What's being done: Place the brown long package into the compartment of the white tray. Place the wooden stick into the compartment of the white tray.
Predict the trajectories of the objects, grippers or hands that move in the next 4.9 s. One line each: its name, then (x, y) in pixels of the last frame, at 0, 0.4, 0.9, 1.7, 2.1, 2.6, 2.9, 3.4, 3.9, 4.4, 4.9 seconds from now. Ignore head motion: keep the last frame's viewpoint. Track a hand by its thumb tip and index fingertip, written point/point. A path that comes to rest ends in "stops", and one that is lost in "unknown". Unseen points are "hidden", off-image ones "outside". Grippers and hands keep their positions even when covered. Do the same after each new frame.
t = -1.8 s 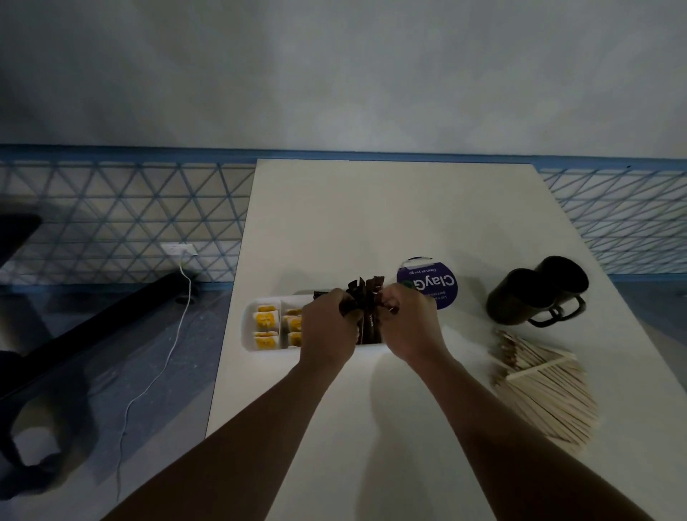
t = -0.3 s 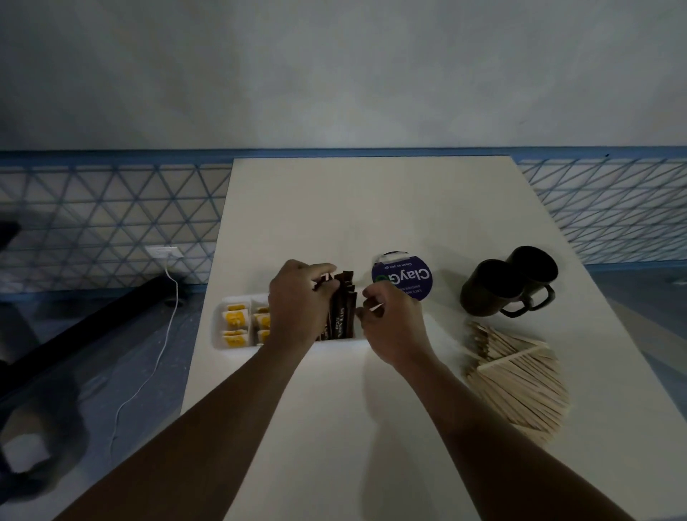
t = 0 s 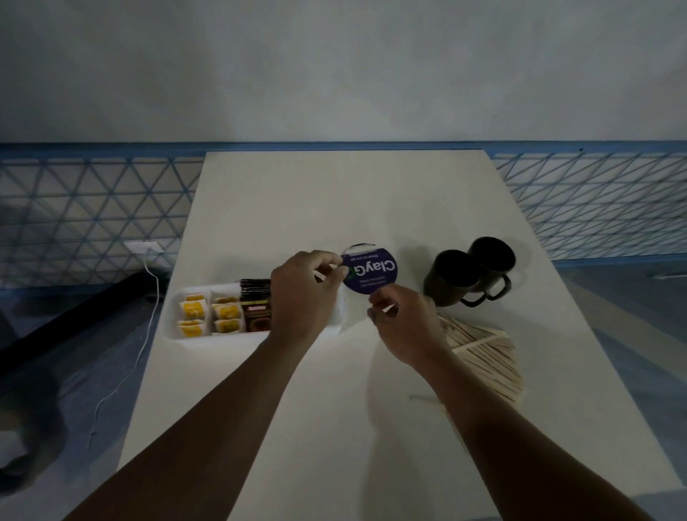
bunch of wooden stir sticks: hidden hidden hidden (455, 384) (446, 377) (418, 350) (386, 303) (316, 259) (320, 274) (322, 288) (323, 284)
bunch of wooden stir sticks: hidden hidden hidden (476, 337) (478, 340) (468, 303) (447, 272) (361, 259) (342, 270) (331, 288) (332, 283)
left hand: (343, 265)/(339, 259) (447, 358)/(442, 345) (479, 411)/(485, 367) (469, 383)/(469, 379) (457, 374)/(459, 362) (421, 352)/(423, 355) (390, 312)/(392, 315) (331, 261)/(323, 264) (325, 273)/(324, 279) (317, 265)/(311, 244) (364, 282)/(364, 273)
right hand: (370, 307)/(370, 300) (478, 350)/(466, 332) (492, 356)/(485, 348) (479, 345)/(480, 352) (483, 349)/(475, 345) (477, 315)/(471, 307) (455, 282)/(440, 279) (361, 262)/(346, 261) (335, 273)/(322, 267) (330, 284)/(324, 277) (378, 285)/(368, 271)

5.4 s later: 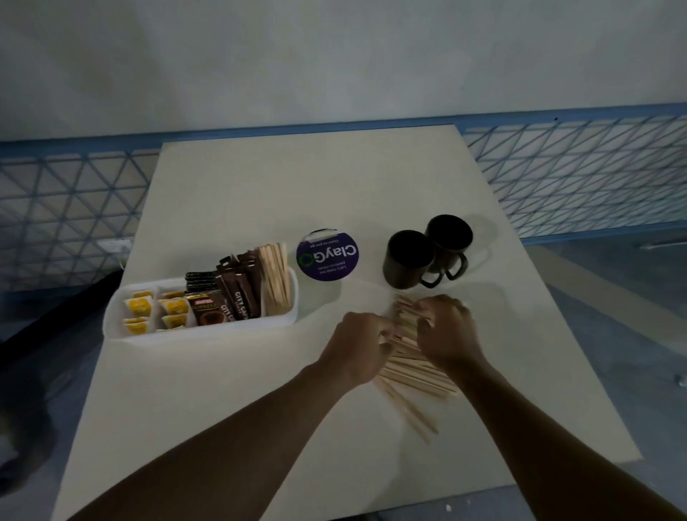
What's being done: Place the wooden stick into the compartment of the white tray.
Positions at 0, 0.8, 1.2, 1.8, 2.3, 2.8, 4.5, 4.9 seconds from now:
bunch of wooden stir sticks: hidden (416, 360) (417, 363) (412, 354) (386, 336) (336, 293) (274, 275) (272, 275)
bunch of wooden stir sticks: hidden (430, 317) (426, 318) (427, 317) (414, 292) (388, 229) (285, 271) (283, 273)
left hand: (396, 346)/(396, 327) (422, 360)/(426, 348) (423, 354)/(428, 348) (416, 345)/(417, 337) (370, 339)/(386, 322) (329, 300)/(338, 301) (256, 253)/(251, 234) (292, 250)/(291, 243)
right hand: (426, 326)/(418, 311) (437, 323)/(432, 326) (431, 324)/(425, 322) (437, 321)/(429, 312) (419, 304)/(409, 298) (398, 238)/(378, 233) (282, 277)/(280, 258) (325, 281)/(315, 269)

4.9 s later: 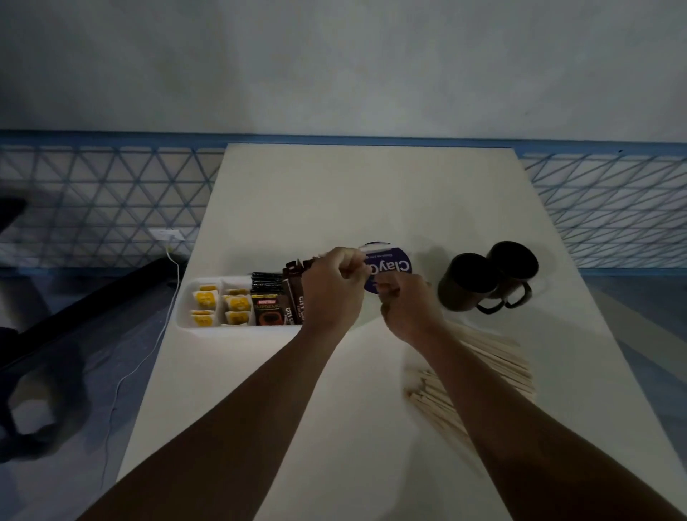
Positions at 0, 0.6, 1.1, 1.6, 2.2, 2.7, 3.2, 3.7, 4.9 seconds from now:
bunch of wooden stir sticks: hidden hidden (473, 400) (477, 402) (470, 393) (444, 364) (390, 306) (338, 247) (331, 281)
bunch of wooden stir sticks: hidden hidden (487, 356) (485, 357) (490, 354) (468, 318) (445, 250) (382, 234) (344, 277)
left hand: (365, 264)/(364, 256) (450, 369)/(449, 350) (468, 402)/(475, 390) (474, 386)/(474, 387) (468, 379)/(465, 368) (424, 368)/(446, 348) (386, 311)/(390, 315) (347, 251)/(350, 246) (329, 262)/(332, 246)
right hand: (388, 296)/(378, 283) (480, 354)/(475, 328) (489, 360)/(482, 359) (492, 365)/(481, 356) (492, 355)/(485, 363) (470, 321)/(464, 323) (453, 260)/(434, 253) (377, 230)/(363, 229) (336, 271)/(336, 262)

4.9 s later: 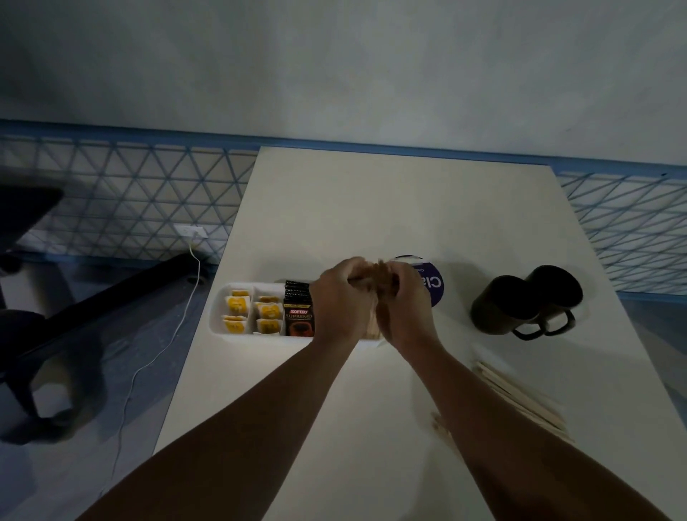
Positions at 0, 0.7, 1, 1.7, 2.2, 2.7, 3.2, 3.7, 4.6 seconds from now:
bunch of wooden stir sticks: (443, 430) (443, 430) (443, 430) (443, 430) (443, 430) (443, 430) (463, 442) (468, 432) (477, 423)
bunch of wooden stir sticks: (518, 397) (518, 397) (518, 397) (518, 397) (522, 397) (526, 397) (531, 406) (529, 406) (536, 391)
left hand: (368, 277)/(371, 260) (365, 286)/(366, 276) (364, 278)/(374, 265) (376, 264)/(383, 239) (459, 326)/(462, 320) (503, 437)/(499, 401) (493, 443)/(508, 428) (496, 437)/(510, 438) (492, 436)/(503, 412)
right hand: (373, 286)/(373, 276) (383, 295)/(373, 288) (381, 294)/(372, 274) (404, 311)/(400, 286) (463, 346)/(455, 327) (524, 404)/(515, 381) (526, 414)/(518, 410) (524, 408)/(520, 403) (538, 399)/(520, 397)

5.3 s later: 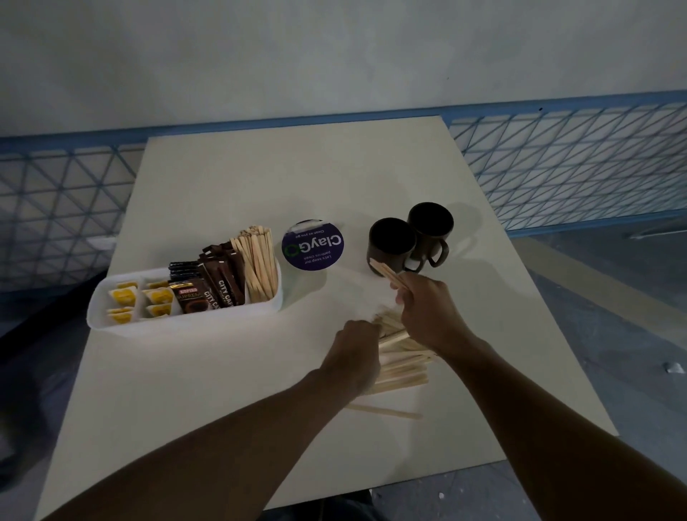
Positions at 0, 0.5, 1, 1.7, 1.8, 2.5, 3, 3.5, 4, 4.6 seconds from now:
bunch of wooden stir sticks: (381, 343) (320, 279) (250, 238) (246, 257) (250, 262) (249, 263) (248, 266) (250, 265) (253, 261) (253, 261)
bunch of wooden stir sticks: (406, 287) (352, 238) (280, 224) (265, 248) (264, 257) (262, 261) (257, 262) (263, 262) (268, 258) (268, 258)
bunch of wooden stir sticks: hidden (384, 329) (384, 329) (384, 329) (384, 329) hidden hidden hidden hidden (425, 338)
left hand: (366, 344)/(377, 330) (313, 291)/(319, 288) (249, 240)/(250, 229) (245, 257)/(247, 246) (247, 260)/(248, 250) (228, 233)/(221, 204) (237, 245)/(245, 223) (240, 232)/(234, 202) (305, 254)/(306, 248) (403, 368)/(396, 337)
right hand: (412, 296)/(398, 292) (360, 246)/(341, 248) (277, 230)/(266, 221) (264, 255)/(253, 245) (265, 257)/(254, 251) (265, 249)/(273, 230) (260, 254)/(247, 241) (270, 266)/(264, 243) (327, 281)/(320, 267) (420, 339)/(417, 317)

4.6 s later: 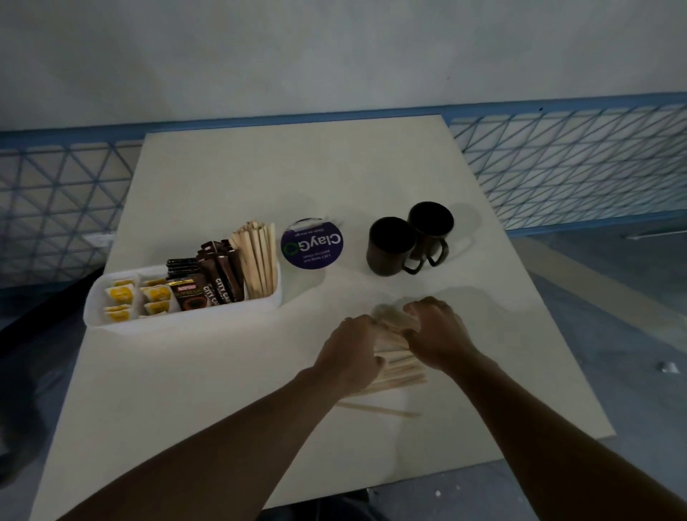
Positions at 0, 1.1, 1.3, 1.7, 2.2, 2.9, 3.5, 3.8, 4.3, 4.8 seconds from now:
bunch of wooden stir sticks: (389, 377) (379, 366) (382, 365) (379, 364) (363, 363) (370, 356) (367, 344) (360, 333) (340, 304) (294, 244)
bunch of wooden stir sticks: (408, 327) (404, 335) (405, 327) (407, 323) (407, 324) (413, 327) (420, 321) (420, 316) (382, 298) (292, 236)
single wooden stir stick: (377, 409) (377, 382) (379, 381) (375, 376) (366, 378) hidden hidden (366, 382) stops
left hand: (388, 358)/(381, 327) (379, 388)/(385, 333) (383, 376)/(400, 333) (377, 358)/(382, 352) (356, 351)/(357, 342) (362, 367)/(367, 349) (353, 362)/(355, 345) (357, 355)/(352, 337) (337, 309)/(341, 310) (275, 253)/(286, 241)
right hand: (406, 329)/(403, 307) (402, 333)/(405, 337) (409, 327)/(406, 332) (409, 323)/(403, 325) (414, 326)/(407, 329) (413, 323)/(407, 324) (427, 319)/(414, 321) (425, 316)/(416, 325) (391, 304)/(378, 295) (310, 247)/(294, 239)

